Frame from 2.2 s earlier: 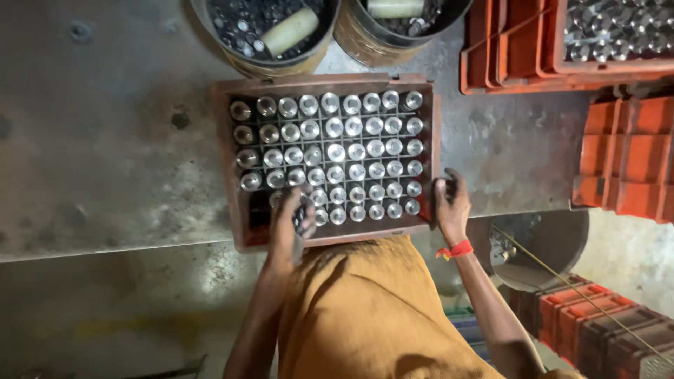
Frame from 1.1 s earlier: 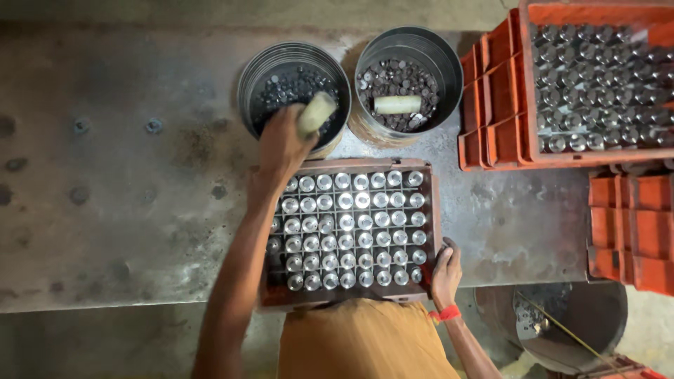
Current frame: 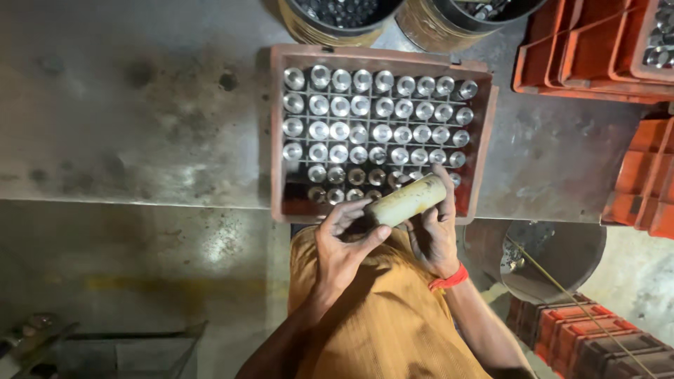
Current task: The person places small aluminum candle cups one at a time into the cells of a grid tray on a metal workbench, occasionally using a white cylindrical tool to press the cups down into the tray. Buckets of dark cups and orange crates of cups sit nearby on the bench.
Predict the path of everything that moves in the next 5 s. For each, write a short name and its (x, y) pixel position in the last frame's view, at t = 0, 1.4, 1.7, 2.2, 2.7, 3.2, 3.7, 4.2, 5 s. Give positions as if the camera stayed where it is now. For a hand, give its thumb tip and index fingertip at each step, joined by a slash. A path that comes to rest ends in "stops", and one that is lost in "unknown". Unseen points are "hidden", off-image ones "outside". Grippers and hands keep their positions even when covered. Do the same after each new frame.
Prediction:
white cylindrical tool: (406, 201) (485, 353) (502, 367) outside outside outside outside outside outside
left hand: (386, 228)/(370, 201) (300, 250)/(288, 244) (307, 288)/(293, 286) (323, 360)/(304, 351) outside outside outside outside outside
right hand: (434, 213)/(435, 167) (477, 361)/(491, 358) outside outside outside outside outside outside outside

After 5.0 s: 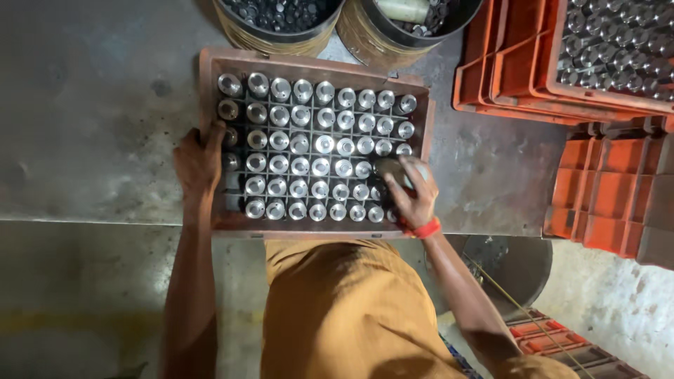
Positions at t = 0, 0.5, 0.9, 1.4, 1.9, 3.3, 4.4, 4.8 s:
white cylindrical tool: (403, 173) (411, 205) (373, 225) (346, 237) (344, 225) (370, 230) (353, 210) (373, 224)
left hand: (222, 125)/(208, 145) (218, 135)/(208, 144) (216, 133)/(205, 149) (219, 138)/(205, 152) (223, 149)/(209, 163) (234, 203)/(220, 213) (239, 237)/(225, 235) (240, 247)/(226, 244)
right hand: (396, 175)/(413, 158) (394, 209)/(410, 194) (364, 240)/(369, 224) (344, 253)/(347, 238) (328, 238)/(337, 224) (358, 234)/(373, 216) (341, 214)/(349, 196) (364, 225)/(390, 205)

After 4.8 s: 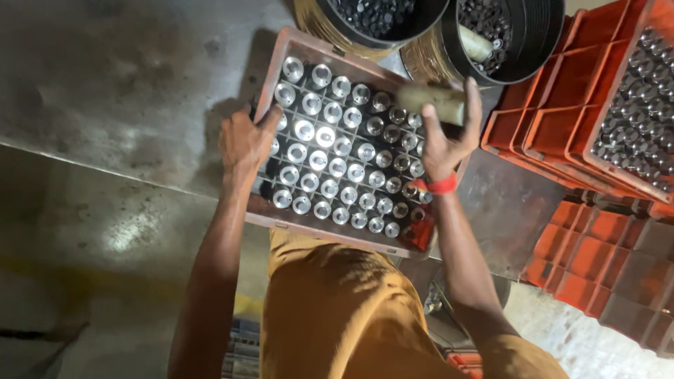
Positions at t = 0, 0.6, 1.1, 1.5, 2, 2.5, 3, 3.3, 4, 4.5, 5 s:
white cylindrical tool: (432, 103) (367, 104) (356, 156) (350, 191) (302, 221) (291, 264) (282, 276) (260, 300) (327, 320) (286, 321) (243, 303)
left hand: (280, 109)/(258, 112) (275, 125)/(254, 127) (270, 144)/(249, 144) (263, 150)/(227, 136) (254, 157)/(215, 144) (236, 175)/(202, 159) (224, 186)/(196, 165) (227, 205)/(202, 183) (236, 231)/(204, 213) (219, 243)/(195, 228) (208, 261)/(191, 246)
right hand: (420, 106)/(459, 79) (347, 109)/(372, 78) (353, 163)/(370, 137) (333, 199)/(356, 184) (293, 233)/(298, 217) (273, 271)/(288, 257) (271, 281)/(295, 275) (248, 304)/(261, 298) (313, 317)/(336, 313) (279, 328)/(288, 318) (244, 310)/(246, 300)

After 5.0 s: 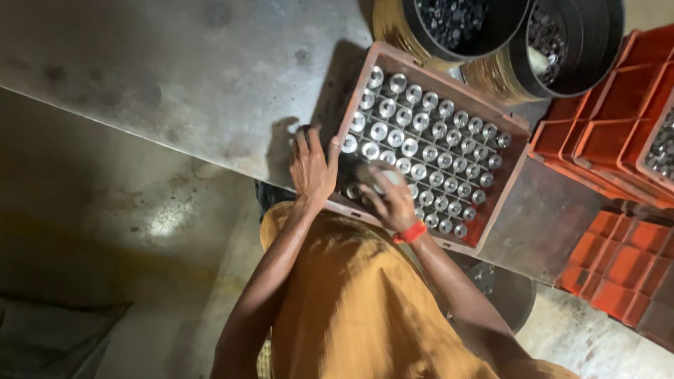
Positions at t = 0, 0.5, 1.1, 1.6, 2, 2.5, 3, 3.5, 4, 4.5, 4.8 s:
white cylindrical tool: (377, 176) (426, 135) (446, 87) (396, 81) (401, 104) (372, 134) (370, 163) (381, 149) (417, 246) (479, 255) (506, 236)
left hand: (336, 140)/(317, 128) (337, 138)/(320, 126) (337, 140)/(320, 130) (337, 146)/(321, 134) (333, 150)/(317, 139) (332, 157)/(317, 145) (328, 162)/(316, 151) (327, 169)/(317, 159) (326, 175)/(317, 163) (348, 192)/(335, 179) (358, 184)/(341, 174)
right hand: (373, 188)/(385, 168) (408, 143)/(434, 124) (429, 92)/(462, 69) (395, 83)/(415, 51) (392, 111)/(414, 87) (366, 139)/(376, 121) (356, 173)/(369, 154) (367, 154)/(385, 134) (401, 252)/(416, 237) (471, 258)/(491, 249) (493, 239)/(518, 228)

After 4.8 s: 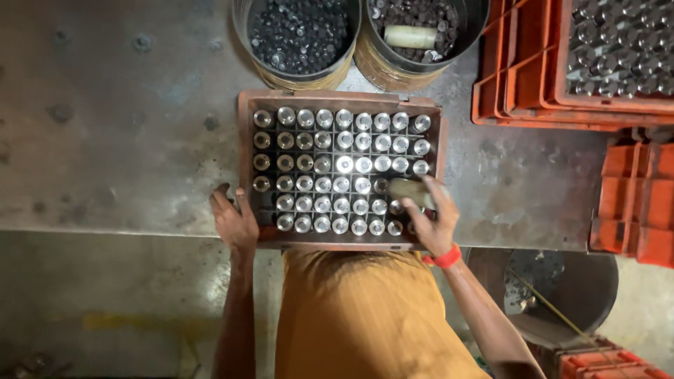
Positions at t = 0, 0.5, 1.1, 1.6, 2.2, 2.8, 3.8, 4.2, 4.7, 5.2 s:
white cylindrical tool: (415, 192) (304, 159) (286, 183) (286, 142) (331, 150) (294, 143) (419, 202) (410, 174) (295, 109) (315, 170)
left hand: (241, 188)/(228, 184) (223, 175)/(211, 173) (211, 181)/(206, 174) (218, 183)/(211, 175) (218, 184)/(210, 178) (224, 187)/(216, 182) (235, 192)/(226, 185) (244, 185)/(232, 179) (242, 179)/(227, 177) (227, 183)/(220, 176)
right hand: (405, 200)/(422, 177) (300, 174)/(288, 156) (288, 195)/(283, 189) (285, 152)/(292, 147) (325, 154)/(342, 132) (287, 156)/(290, 142) (415, 210)/(437, 194) (405, 181)/(423, 158) (294, 120)/(297, 90) (313, 173)/(322, 149)

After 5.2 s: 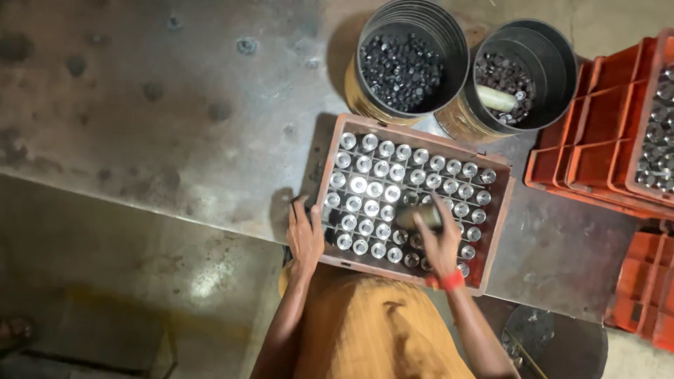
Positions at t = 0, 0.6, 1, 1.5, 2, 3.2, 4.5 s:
white cylindrical tool: (419, 216) (477, 299) (539, 301) (507, 239) (436, 229) (405, 106) (405, 106)
small aluminum cup: (344, 242) (344, 242) (344, 242) (344, 242) (344, 242) (344, 242) (342, 257)
small aluminum cup: (360, 246) (360, 246) (360, 246) (360, 246) (360, 246) (360, 246) (373, 267)
left hand: (314, 207)/(305, 196) (322, 222)/(311, 211) (335, 259)/(325, 247) (330, 277)/(322, 267) (302, 253)/(296, 247) (328, 245)/(326, 234) (351, 263)/(346, 245)
right hand: (415, 217)/(431, 195) (475, 301)/(499, 291) (545, 309)/(589, 310) (514, 246)/(547, 238) (433, 236)/(443, 215) (383, 239)/(384, 228) (367, 276)/(373, 260)

